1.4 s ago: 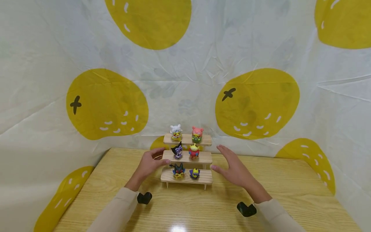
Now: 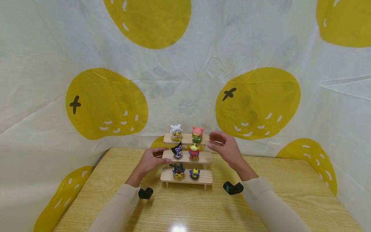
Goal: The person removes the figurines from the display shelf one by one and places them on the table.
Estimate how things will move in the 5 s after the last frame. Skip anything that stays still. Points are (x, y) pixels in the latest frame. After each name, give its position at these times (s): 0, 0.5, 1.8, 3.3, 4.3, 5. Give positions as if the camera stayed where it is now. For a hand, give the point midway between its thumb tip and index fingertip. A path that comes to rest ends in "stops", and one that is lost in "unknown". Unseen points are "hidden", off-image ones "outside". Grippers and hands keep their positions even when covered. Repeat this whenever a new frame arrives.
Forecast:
pink and green figurine: (197, 135) (197, 135) (197, 135) (204, 133) (213, 134) (219, 135)
right hand: (213, 140) (208, 136) (200, 131) (207, 130) (216, 129) (222, 131)

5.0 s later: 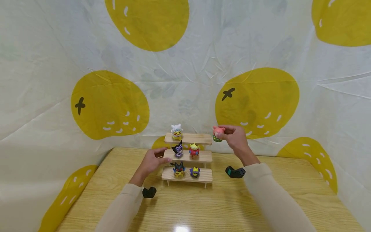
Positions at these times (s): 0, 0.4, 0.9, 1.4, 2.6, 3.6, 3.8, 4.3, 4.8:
pink and green figurine: (219, 134) (220, 135) (224, 136) (227, 138) (235, 140) (240, 143) (241, 143) (242, 145) (244, 147)
right hand: (221, 130) (224, 131) (227, 132) (230, 135) (238, 138) (243, 139) (244, 140) (245, 142) (247, 144)

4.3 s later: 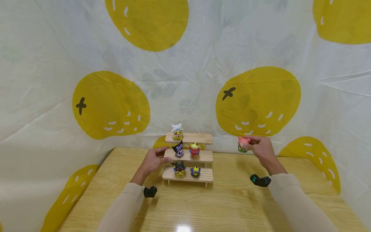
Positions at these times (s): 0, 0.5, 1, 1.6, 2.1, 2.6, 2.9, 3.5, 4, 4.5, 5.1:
pink and green figurine: (243, 144) (245, 146) (246, 147) (248, 149) (250, 151) (250, 153) (251, 154) (251, 156) (252, 158) (252, 160) (254, 162)
right hand: (246, 141) (248, 143) (249, 144) (252, 146) (253, 148) (254, 150) (255, 151) (256, 154) (256, 156) (257, 157) (258, 159)

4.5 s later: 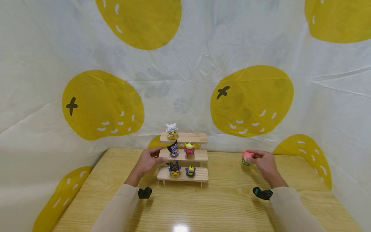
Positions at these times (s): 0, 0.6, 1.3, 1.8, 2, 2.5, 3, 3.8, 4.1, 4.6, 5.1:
pink and green figurine: (247, 158) (249, 160) (252, 162) (254, 161) (254, 162) (254, 162) (253, 162) stops

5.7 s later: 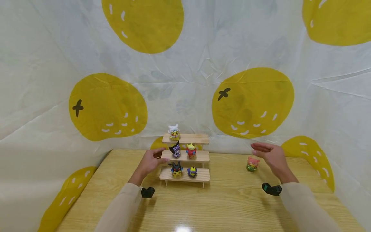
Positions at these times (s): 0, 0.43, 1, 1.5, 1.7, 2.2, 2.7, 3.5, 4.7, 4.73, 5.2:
right hand: (257, 148) (248, 145) (236, 142) (224, 139) (220, 139) (212, 137) (204, 134) (192, 132) (179, 128) stops

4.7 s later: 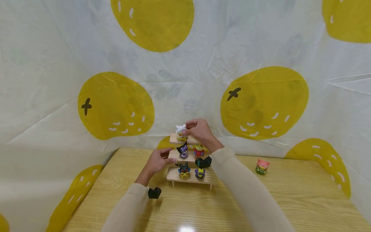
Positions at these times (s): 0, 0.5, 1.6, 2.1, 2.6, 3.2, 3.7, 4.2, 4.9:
white and yellow figurine: (181, 133) (182, 132) (188, 129) (196, 128) (207, 128) (215, 130) (221, 132) (227, 135) (233, 138)
right hand: (186, 128) (184, 128) (190, 125) (199, 124) (210, 124) (219, 126) (224, 128) (230, 130) (237, 134)

